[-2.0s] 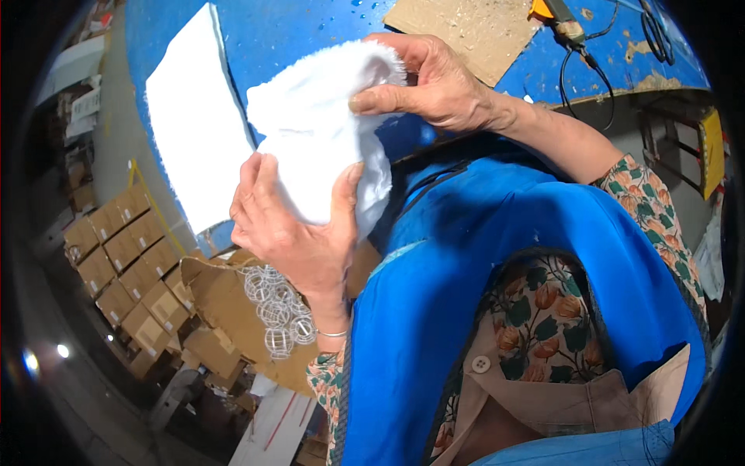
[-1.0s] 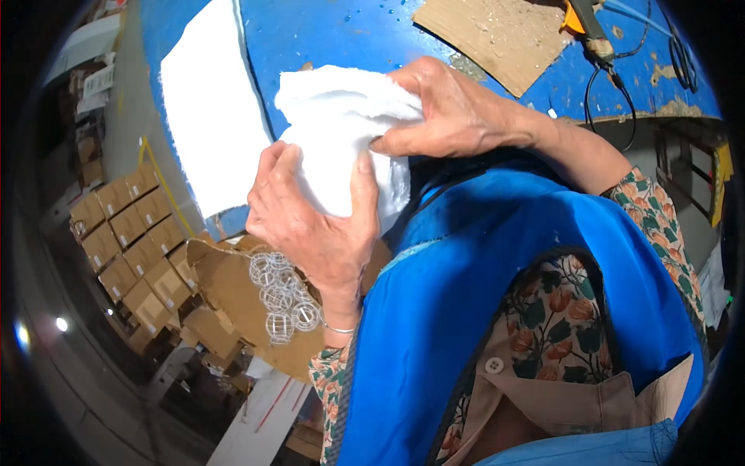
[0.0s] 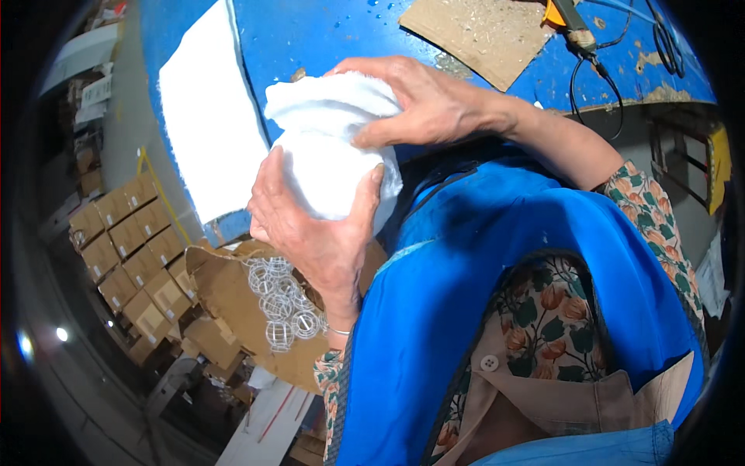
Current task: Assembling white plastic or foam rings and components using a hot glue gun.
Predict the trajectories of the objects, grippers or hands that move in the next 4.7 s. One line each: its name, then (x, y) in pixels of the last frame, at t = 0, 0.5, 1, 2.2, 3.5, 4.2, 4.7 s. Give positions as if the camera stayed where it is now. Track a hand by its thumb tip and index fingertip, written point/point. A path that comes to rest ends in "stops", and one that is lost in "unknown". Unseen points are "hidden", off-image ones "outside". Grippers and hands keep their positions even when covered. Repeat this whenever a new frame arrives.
white plush-covered wire snowman frame: (332, 147) (326, 149) (319, 158) (332, 154) (395, 172) (385, 169) (384, 173)
left hand: (372, 175)/(279, 148) (371, 175)/(276, 141) (348, 178)/(254, 151) (371, 180)/(273, 143) (376, 217)/(328, 155) (387, 229)/(315, 167) (383, 230)/(314, 165)
right hand: (365, 136)/(323, 94) (351, 127)/(309, 83) (364, 144)/(301, 93) (363, 135)/(309, 89) (417, 74)/(396, 58) (435, 130)/(412, 72) (426, 164)/(400, 96)

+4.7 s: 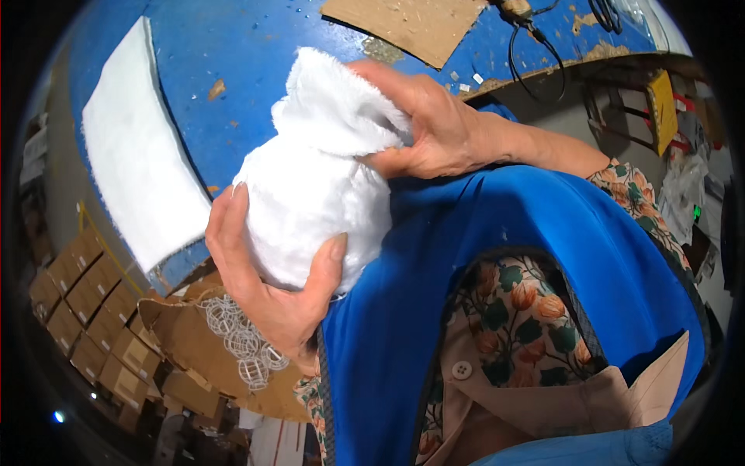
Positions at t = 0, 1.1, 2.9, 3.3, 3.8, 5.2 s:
white plush-covered wire snowman frame: (322, 177) (308, 183) (311, 152) (332, 152) (343, 148) (342, 149)
left hand: (333, 242)/(243, 184) (309, 244)/(223, 195) (348, 221)/(232, 156) (397, 205)/(248, 153) (402, 205)/(266, 155) (402, 202)/(291, 133)
right hand: (367, 160)/(330, 88) (367, 151)/(308, 107) (366, 88)/(344, 63) (343, 126)/(328, 102) (344, 91)/(330, 71) (370, 121)/(320, 70)

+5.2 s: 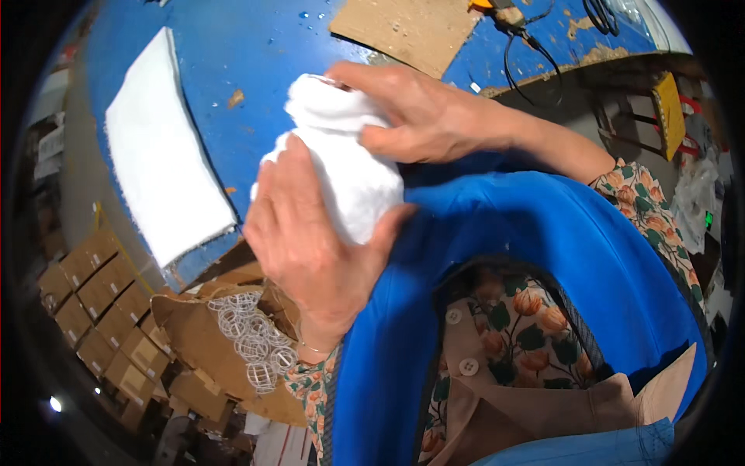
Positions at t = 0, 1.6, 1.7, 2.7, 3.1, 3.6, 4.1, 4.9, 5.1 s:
white plush-covered wire snowman frame: (346, 157) (333, 160) (333, 159) (352, 159) (334, 159) (332, 163) (287, 153) (366, 180) (390, 164)
left hand: (402, 206)/(298, 142) (346, 237)/(255, 183) (347, 239)/(257, 185) (366, 253)/(288, 194) (354, 258)/(265, 210) (354, 258)/(263, 211) (352, 256)/(245, 276) (356, 234)/(367, 242) (364, 234)/(373, 247)
right hand: (371, 132)/(326, 86) (371, 90)/(363, 82) (373, 88)/(363, 80) (324, 67)/(336, 57) (363, 116)/(347, 89) (371, 149)/(334, 96) (354, 145)/(281, 61) (468, 227)/(454, 222) (585, 164)/(562, 115)

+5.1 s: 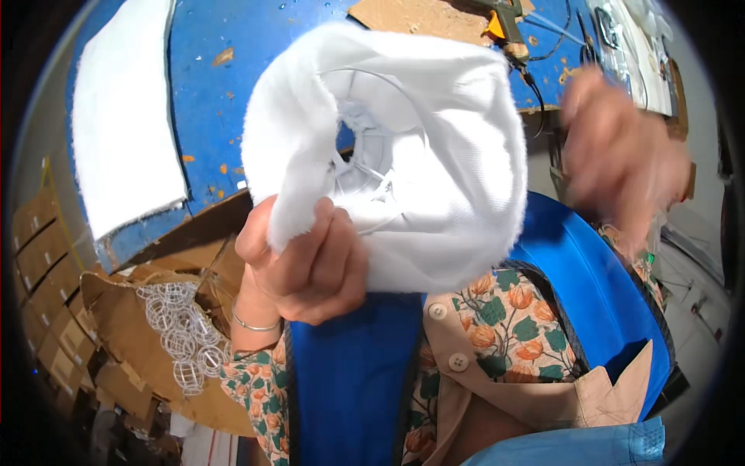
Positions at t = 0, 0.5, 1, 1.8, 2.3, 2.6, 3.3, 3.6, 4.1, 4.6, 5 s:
white plush-covered wire snowman frame: (382, 157) (362, 155) (367, 154) (412, 151) (405, 149) (414, 147) (412, 147) (406, 149) (396, 106) (350, 49) (373, 72)
green hot glue gun with orange trigger: (503, 16) (494, 11) outside (554, 185) (538, 182) (558, 177) (544, 176) (566, 46) (531, 29) stops
left hand: (337, 229)/(352, 241) (328, 228)/(332, 251) (326, 219)/(335, 222) (384, 222)/(398, 226) (388, 221)/(400, 228) (396, 221)/(403, 227) (396, 218)/(396, 222) (378, 222)/(382, 226) (382, 197)/(335, 172) (330, 65)/outside (365, 9)/(349, 3)
right hand: (587, 182)/(574, 139) (488, 39)/(503, 30) (553, 36)/(558, 12) (534, 267)/(520, 197) (532, 256)/(516, 197) (542, 249)/(530, 180) (548, 254)/(546, 212) (584, 39)/(548, 49) (504, 127)/(499, 8) (408, 78)/outside (436, 35)/outside

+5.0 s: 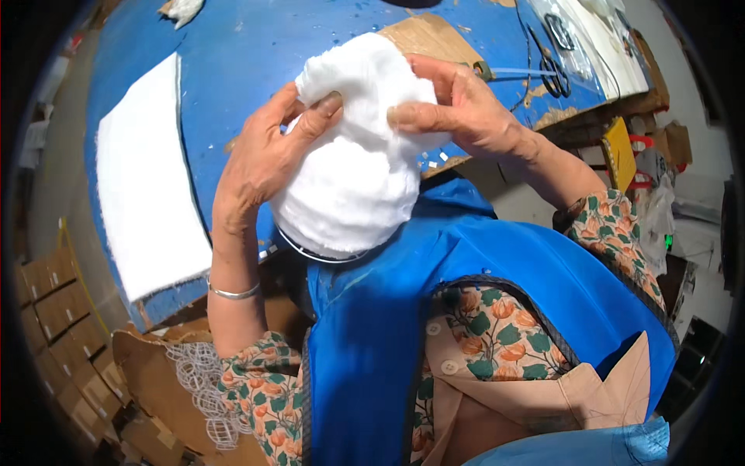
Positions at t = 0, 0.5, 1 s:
white plush-covered wire snowman frame: (353, 151) (384, 163) (388, 173)
left hand: (336, 101)/(327, 89) (356, 124)/(344, 107) (359, 135)/(333, 101)
right hand: (390, 116)/(367, 83) (430, 158)/(391, 80) (432, 157)/(405, 97)

